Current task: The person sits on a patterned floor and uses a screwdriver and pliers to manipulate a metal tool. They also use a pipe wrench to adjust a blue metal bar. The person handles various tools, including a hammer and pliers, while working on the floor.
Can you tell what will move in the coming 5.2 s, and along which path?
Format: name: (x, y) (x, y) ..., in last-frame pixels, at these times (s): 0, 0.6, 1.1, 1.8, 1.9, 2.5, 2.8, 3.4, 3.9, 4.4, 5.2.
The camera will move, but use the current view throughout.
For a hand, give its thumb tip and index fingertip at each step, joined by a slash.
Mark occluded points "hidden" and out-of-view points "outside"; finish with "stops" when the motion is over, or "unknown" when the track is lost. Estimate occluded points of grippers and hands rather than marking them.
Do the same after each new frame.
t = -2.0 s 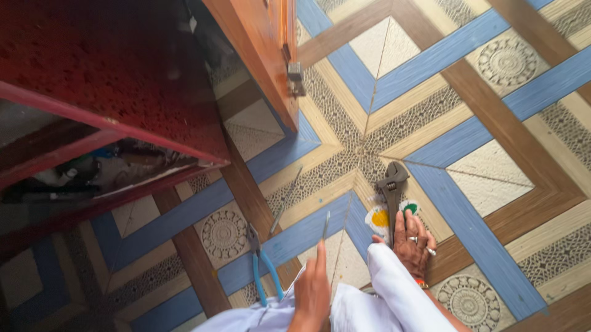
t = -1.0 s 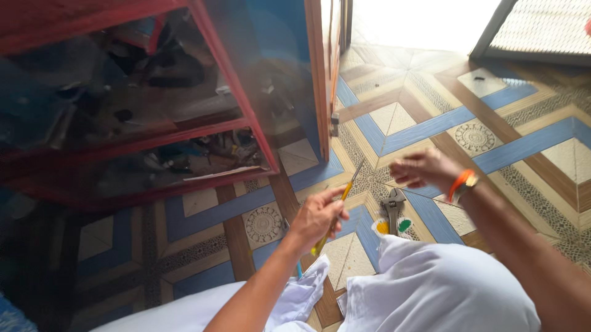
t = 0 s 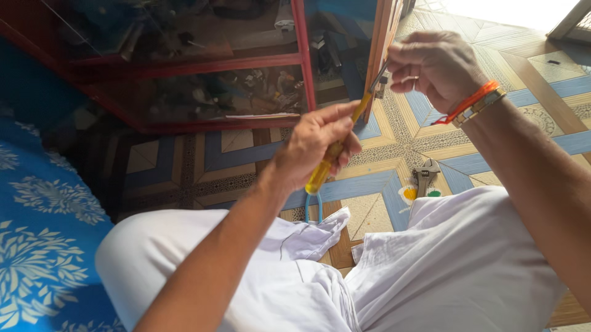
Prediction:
yellow-handled screwdriver: (351, 124) (339, 63) (305, 170) (272, 184) (271, 166) (324, 188) (347, 192) (377, 187) (373, 179) stops
blue-handled pliers: (313, 201) (313, 201) (313, 201) (313, 201) (313, 201) (313, 201) (313, 201) (317, 180) (342, 175) (327, 178) (337, 183)
left hand: (347, 119)/(363, 102) (345, 59)/(353, 48) (307, 179)/(305, 177) (274, 199)/(271, 197) (276, 203)/(273, 200) (323, 195)/(325, 190) (345, 193)/(345, 191) (326, 192)/(309, 174) (338, 168)/(349, 172) (328, 181)/(331, 179) (332, 194)/(336, 197)
right hand: (394, 47)/(392, 58) outside/(500, 25) (481, 86)/(480, 90) (362, 189)/(357, 185) (378, 173)/(376, 173) (353, 191)/(357, 197) (348, 186)/(343, 194) (368, 180)/(382, 175) (350, 175)/(342, 179) (340, 165)/(345, 179) (360, 170)/(351, 173)

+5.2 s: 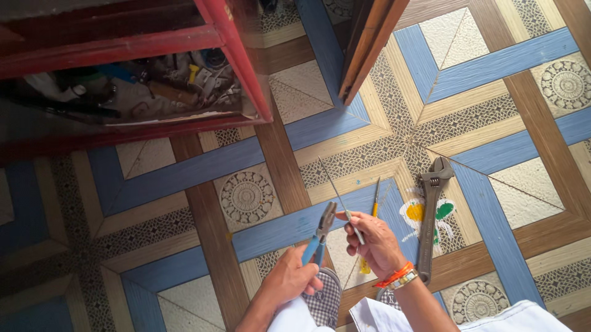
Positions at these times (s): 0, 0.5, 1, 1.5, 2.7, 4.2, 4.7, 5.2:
thin metal file: (342, 202) (339, 208) (340, 209) (338, 208) (332, 210) (340, 217) (344, 224) (351, 227)
left hand: (313, 265)/(319, 259) (318, 259)/(321, 241) (319, 257)/(319, 239) (316, 261)/(315, 246) (303, 265)/(305, 250) (312, 269)/(313, 259) (317, 266)/(315, 240) (311, 263)/(310, 240)
right hand: (355, 217)/(340, 216) (357, 219)/(342, 225) (359, 218)/(345, 225) (356, 217)/(344, 225) (350, 221)/(344, 222) (351, 229)/(352, 222) (354, 232)/(344, 230) (361, 233)/(348, 233)

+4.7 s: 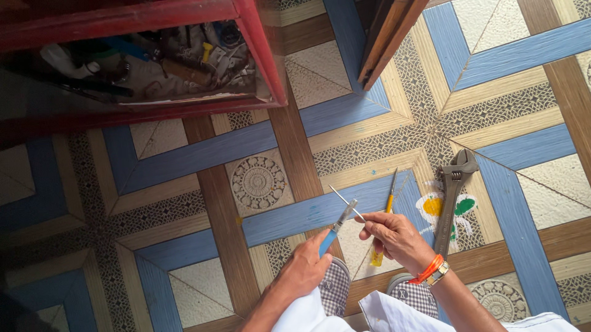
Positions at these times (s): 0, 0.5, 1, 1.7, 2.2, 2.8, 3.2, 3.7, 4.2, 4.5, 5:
blue-handled pliers: (332, 234) (328, 232) (327, 229) (326, 231) (323, 231) (323, 224) (326, 231) (328, 234) (324, 238) (324, 241) (312, 236)
thin metal file: (359, 214) (366, 218) (363, 215) (367, 214) (365, 215) (370, 211) (361, 210) (361, 209) (353, 209) (354, 215) (340, 220)
left hand: (329, 255)/(328, 227) (323, 251)/(322, 227) (326, 247)/(320, 227) (322, 248)/(320, 224) (319, 249)/(320, 233) (315, 243)/(317, 220) (322, 249)/(323, 226) (322, 252)/(324, 238) (324, 254)/(322, 238) (324, 253)/(319, 243) (313, 242)/(313, 233)
right hand: (369, 223)/(358, 219) (376, 224)/(362, 223) (375, 224)/(366, 218) (377, 220)/(364, 220) (378, 221)/(369, 215) (382, 223)/(367, 212) (369, 219)/(356, 211) (375, 226)/(366, 206) (374, 231)/(357, 206) (370, 229)/(361, 216) (350, 230)/(338, 219)

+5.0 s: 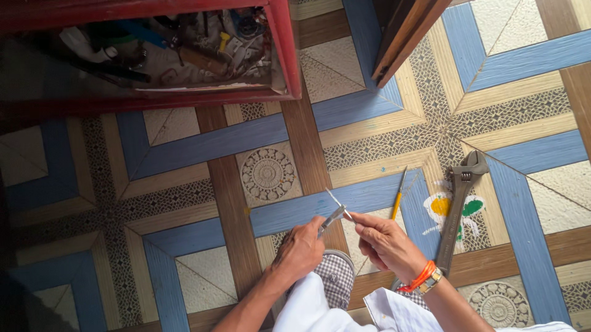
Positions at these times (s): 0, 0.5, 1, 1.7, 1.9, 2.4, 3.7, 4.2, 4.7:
blue-handled pliers: (319, 231) (318, 227) (318, 229) (321, 225) (324, 236) (320, 228) (342, 241) (342, 219) (341, 230)
thin metal file: (349, 216) (346, 219) (348, 220) (354, 223) (352, 227) (351, 226) (375, 231) (365, 208) (367, 221)
left hand: (321, 236)/(321, 228) (331, 231)/(315, 234) (330, 233)/(315, 234) (332, 236)/(320, 235) (333, 241)/(321, 239) (331, 233)/(316, 236) (353, 248)/(340, 243) (349, 232)/(337, 231) (350, 239)/(336, 238)
right hand: (359, 226)/(346, 215) (353, 230)/(342, 237) (349, 231)/(340, 237) (361, 234)/(351, 240) (363, 237)/(351, 243) (366, 240)/(354, 245) (377, 244)/(365, 253) (380, 226)/(368, 233) (381, 232)/(370, 242)

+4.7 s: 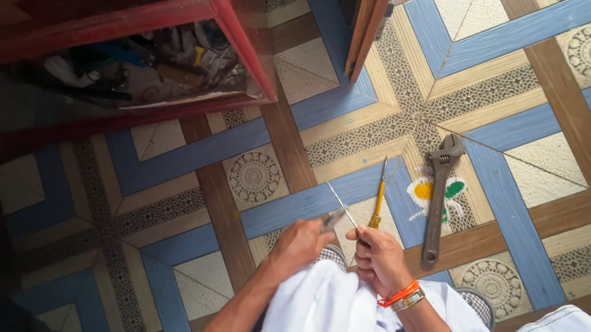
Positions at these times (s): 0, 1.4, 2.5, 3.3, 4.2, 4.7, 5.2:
blue-handled pliers: (324, 227) (314, 228) (319, 225) (315, 213) (331, 238) (306, 210) (312, 221)
left hand: (332, 236)/(320, 235) (323, 240)/(311, 240) (326, 236)/(314, 236) (322, 222)/(310, 222) (335, 244)/(322, 244) (320, 223)/(308, 224) (321, 229)/(312, 233)
right hand: (363, 225)/(353, 236) (356, 234)/(349, 250) (363, 232)/(359, 245) (367, 236)/(358, 249) (363, 229)/(356, 244) (363, 234)/(356, 247) (364, 238)/(356, 253)

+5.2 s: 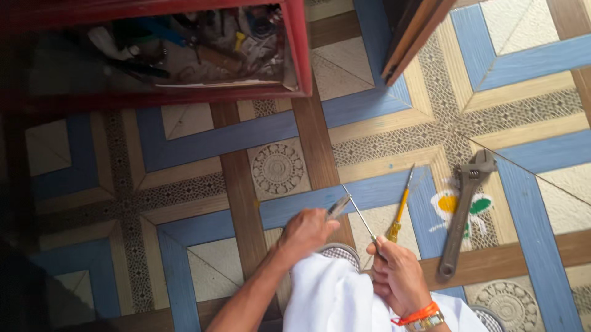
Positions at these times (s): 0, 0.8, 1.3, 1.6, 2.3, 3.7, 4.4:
blue-handled pliers: (328, 216) (339, 218) (332, 221) (336, 226) (332, 216) (223, 66) hidden
thin metal file: (364, 221) (368, 222) (364, 223) (364, 223) (366, 225) (390, 193) hidden
left hand: (337, 225)/(326, 228) (346, 232)/(332, 233) (342, 228)/(329, 230) (342, 236)/(328, 239) (339, 226)/(326, 225) (223, 52)/(215, 40) (337, 171)/(343, 179)
right hand: (381, 239)/(371, 252) (382, 235)/(371, 247) (381, 238)/(370, 252) (376, 236)/(365, 253) (380, 240)/(371, 254) (384, 209)/(395, 210) (339, 193)/(342, 188)

